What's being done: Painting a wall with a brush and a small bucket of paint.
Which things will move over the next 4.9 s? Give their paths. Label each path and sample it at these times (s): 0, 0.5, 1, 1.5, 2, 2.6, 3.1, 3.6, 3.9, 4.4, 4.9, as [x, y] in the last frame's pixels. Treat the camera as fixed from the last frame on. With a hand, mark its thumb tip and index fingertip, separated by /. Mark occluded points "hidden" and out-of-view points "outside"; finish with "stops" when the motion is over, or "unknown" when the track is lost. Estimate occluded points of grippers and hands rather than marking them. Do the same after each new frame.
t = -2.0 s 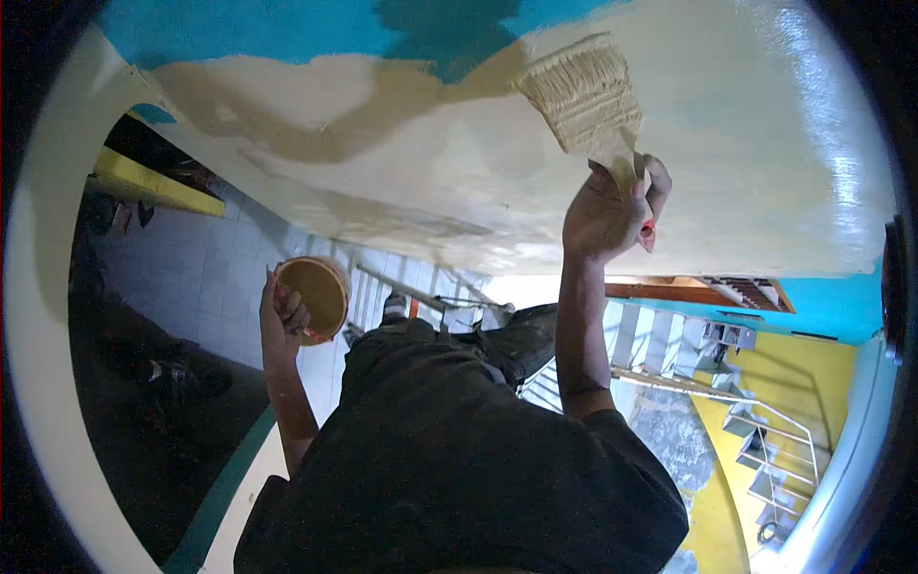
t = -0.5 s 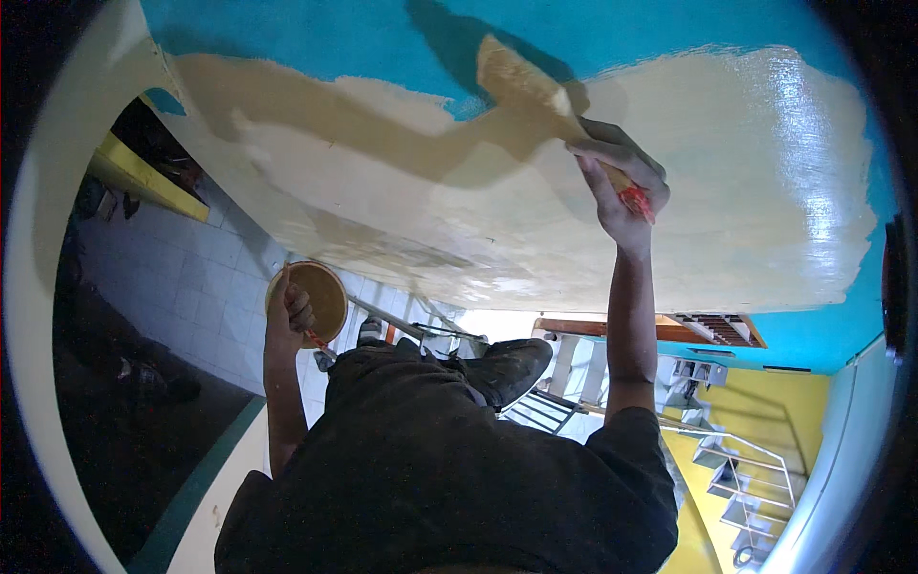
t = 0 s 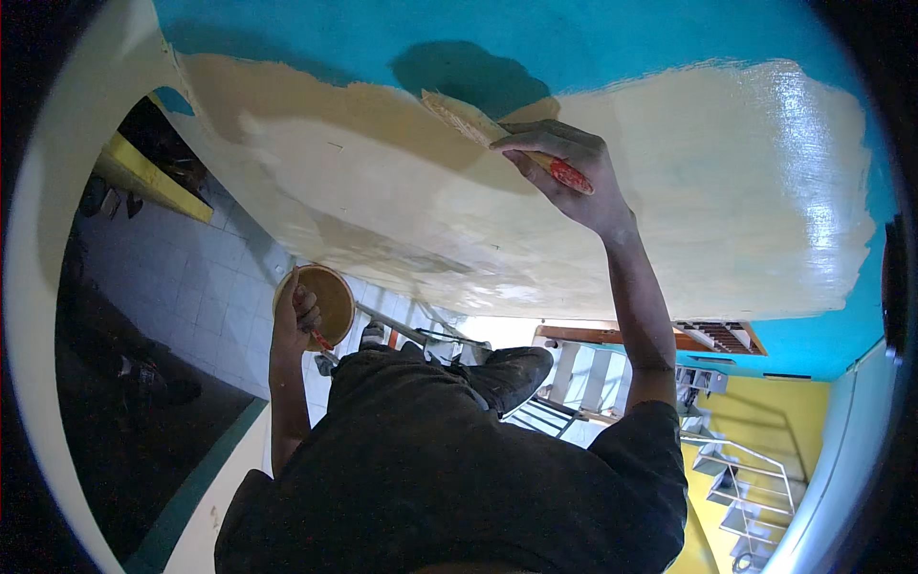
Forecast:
wide paintbrush with red-tipped handle: [495, 138] [556, 114] [509, 158] [574, 103] [601, 149] [693, 103] [810, 110] [482, 151] [468, 129] [817, 90] [458, 131]
small paint bucket with red handle: [314, 307] [313, 307] [328, 301] [323, 303] [333, 295] [340, 320] [337, 304] [329, 315] [326, 320] [335, 309] [325, 325]
left hand: [292, 269]/[297, 296] [290, 268]/[296, 296] [308, 261]/[312, 287] [307, 261]/[310, 288] [313, 257]/[314, 285] [326, 276]/[326, 301] [323, 266]/[318, 297] [316, 275]/[317, 300] [312, 281]/[312, 305] [322, 268]/[319, 298] [308, 287]/[310, 313]
right hand: [516, 161]/[508, 146] [582, 139]/[570, 123] [519, 171]/[503, 154] [590, 122]/[575, 102] [599, 153]/[591, 136] [707, 118]/[699, 97] [809, 134]/[803, 101] [483, 193]/[476, 176] [466, 162]/[453, 154] [827, 95]/[818, 64] [450, 183]/[463, 171]

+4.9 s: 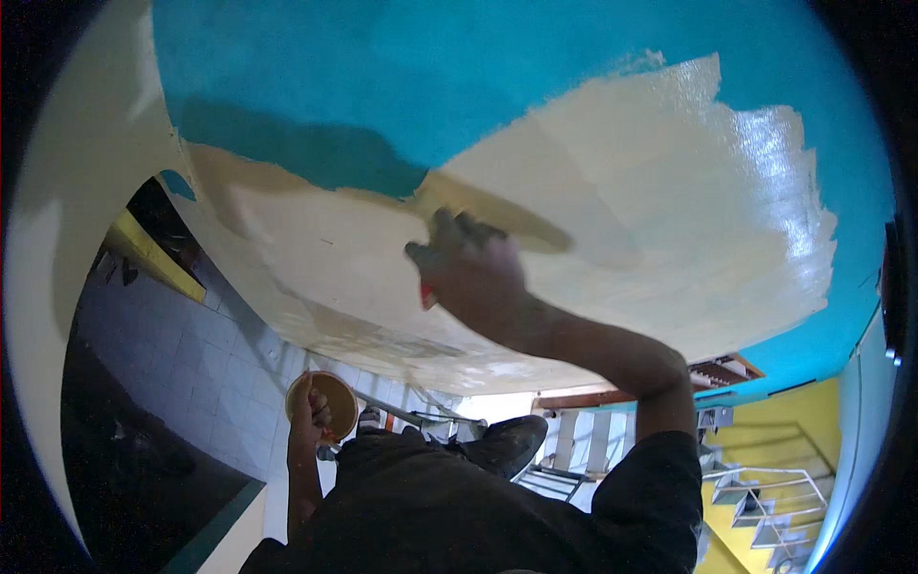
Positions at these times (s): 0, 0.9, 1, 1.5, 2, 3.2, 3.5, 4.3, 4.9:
wide paintbrush with red-tipped handle: [430, 230] [728, 120] [784, 109] [692, 169] [729, 120] [458, 234] [447, 245] [429, 210] [745, 76]
small paint bucket with red handle: [323, 408] [320, 387] [322, 384] [329, 397] [326, 378] [327, 392] [331, 406] [340, 400] [333, 392]
left hand: [305, 372]/[308, 397] [301, 352]/[302, 377] [305, 349]/[304, 375] [315, 355]/[322, 370] [316, 347]/[315, 369] [318, 362]/[314, 388] [316, 374]/[317, 393] [334, 364]/[330, 388] [332, 358]/[328, 379]
right hand: [428, 277]/[438, 265] [737, 150]/[735, 128] [791, 129]/[793, 107] [661, 235]/[662, 182] [703, 180]/[718, 157] [454, 289]/[453, 276] [446, 291]/[440, 278] [440, 239]/[432, 232] [740, 106]/[727, 83]

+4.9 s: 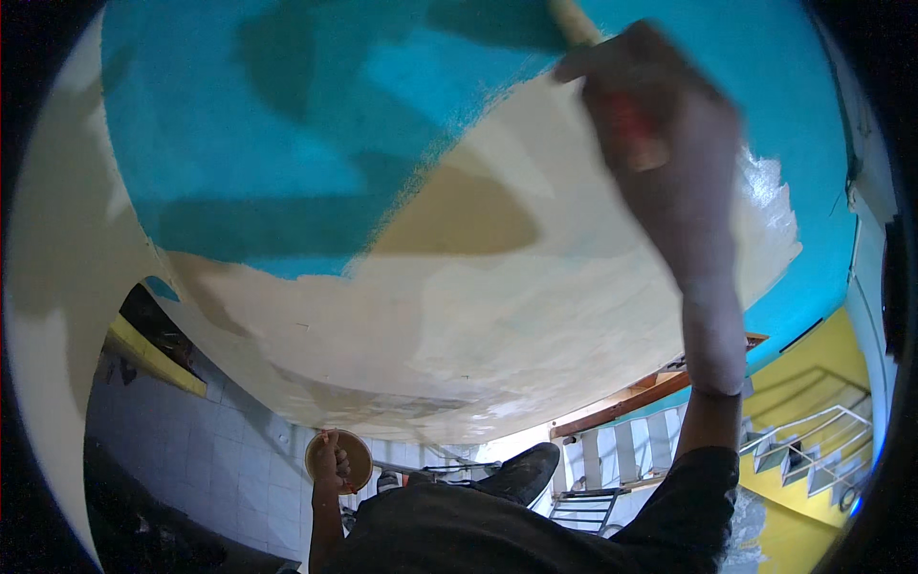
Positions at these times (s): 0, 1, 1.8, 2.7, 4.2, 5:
wide paintbrush with red-tipped handle: [602, 72] [546, 99] [331, 262] [511, 126] [359, 271] [438, 454]
small paint bucket with red handle: [339, 462] [318, 471] [338, 477] [324, 485] [336, 474] [357, 467]
left hand: [332, 431]/[332, 451] [305, 441]/[309, 460] [323, 447]/[325, 467] [308, 457]/[315, 478] [325, 448]/[330, 459] [348, 433]/[341, 451]
right hand: [608, 103]/[585, 87] [567, 95]/[558, 94] [350, 302]/[345, 294] [538, 138]/[512, 131] [375, 288]/[359, 286] [449, 454]/[446, 447]

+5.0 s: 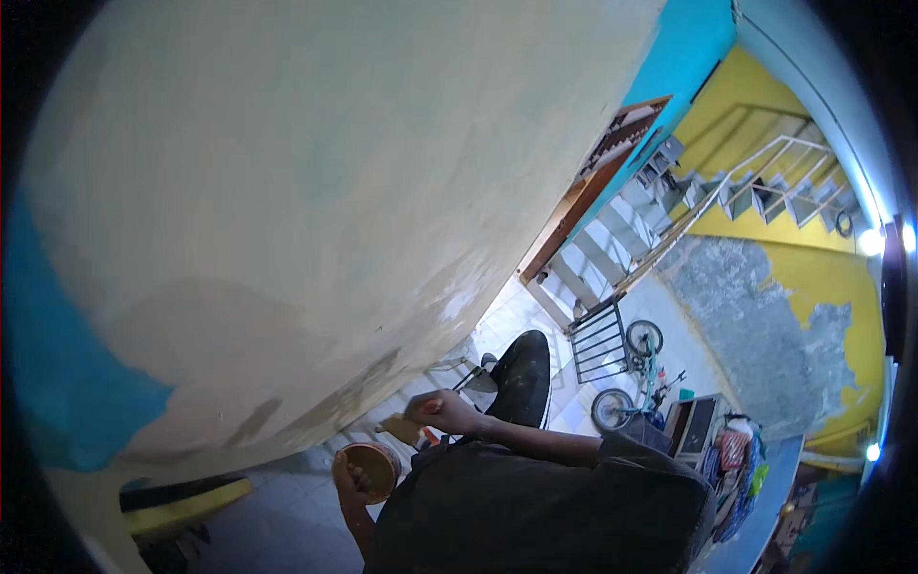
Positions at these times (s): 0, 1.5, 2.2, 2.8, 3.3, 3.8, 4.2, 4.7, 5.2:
wide paintbrush with red-tipped handle: [407, 429] hidden hidden [405, 379] [409, 383] [408, 391] [408, 394] [408, 390] [392, 401]
small paint bucket with red handle: [369, 472] [371, 427] [395, 402] [376, 405] [362, 414] [365, 427] [365, 426] [364, 435] [345, 444]
left hand: [339, 452]/[347, 470] [366, 391]/[372, 411] [393, 354]/[394, 380] [358, 357]/[365, 374] [338, 368]/[348, 383] [340, 379]/[349, 396] [338, 388]/[358, 391] [335, 399]/[351, 407] [321, 406]/[333, 414]
right hand: [416, 423]/[410, 417] [400, 448]/[398, 433] [396, 395]/[389, 386] [412, 364]/[408, 367] [427, 361]/[424, 367] [422, 367]/[423, 374] [421, 373]/[419, 380] [422, 367]/[416, 376] [406, 385]/[402, 391]

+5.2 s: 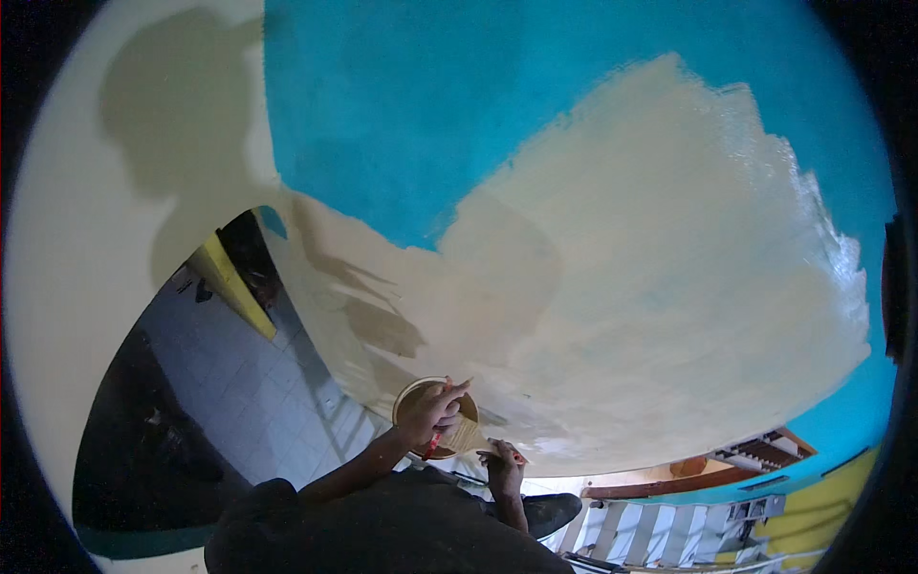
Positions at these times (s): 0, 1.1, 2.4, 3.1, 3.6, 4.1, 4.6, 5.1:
wide paintbrush with red-tipped handle: [476, 441] [474, 385] [498, 263] [436, 240] [458, 210] [424, 239] [549, 122] [437, 233]
small paint bucket with red handle: [435, 418] [417, 387] [375, 398] [375, 412] [368, 403] [373, 398] [369, 417] [370, 409]
left hand: [459, 385]/[457, 397] [371, 321]/[416, 350] [376, 356]/[383, 375] [375, 367]/[378, 387] [369, 358]/[372, 377] [371, 358]/[374, 378] [374, 369]/[372, 393] [368, 378]/[362, 400]
right hand: [499, 444]/[489, 444] [512, 401]/[505, 395] [535, 291]/[529, 277] [450, 243]/[445, 238] [474, 215]/[468, 207] [432, 245]/[427, 239] [554, 126]/[545, 117] [446, 243]/[440, 237]

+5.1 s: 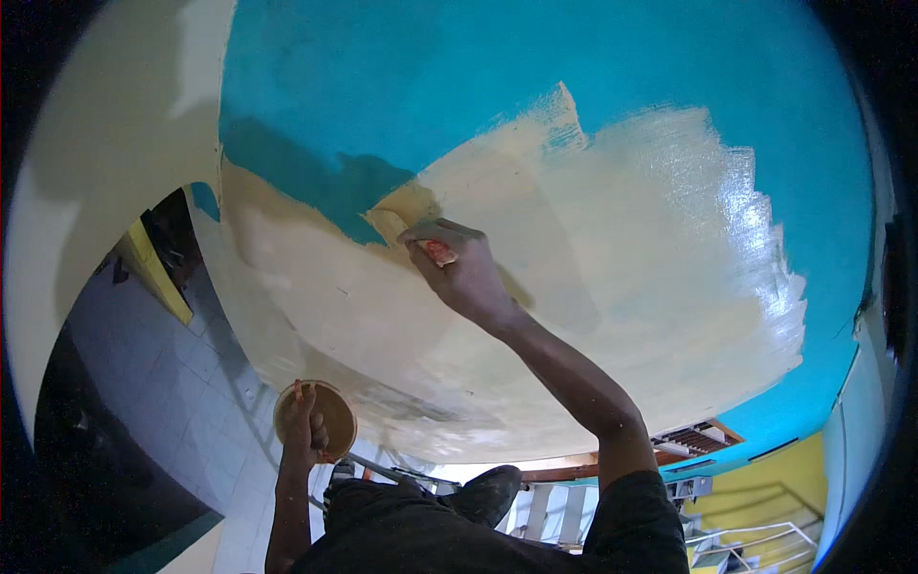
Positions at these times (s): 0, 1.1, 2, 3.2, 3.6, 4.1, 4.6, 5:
wide paintbrush with red-tipped handle: [409, 237] [540, 187] [587, 181] [364, 265] [394, 259] [344, 269] [426, 249] [431, 241]
small paint bucket with red handle: [316, 422] [300, 444] [284, 444] [248, 463] [272, 452] [271, 466] [253, 449] [270, 449]
left hand: [309, 388]/[306, 412] [289, 407]/[288, 428] [275, 409]/[277, 427] [223, 437]/[225, 434] [236, 431]/[247, 448] [242, 435]/[250, 451] [225, 418]/[233, 430] [242, 417]/[250, 433]
right hand: [418, 249]/[412, 242] [533, 241]/[520, 211] [595, 234]/[591, 199] [374, 305]/[361, 288] [390, 292]/[385, 280] [348, 284]/[345, 281] [429, 258]/[415, 250] [441, 255]/[436, 245]

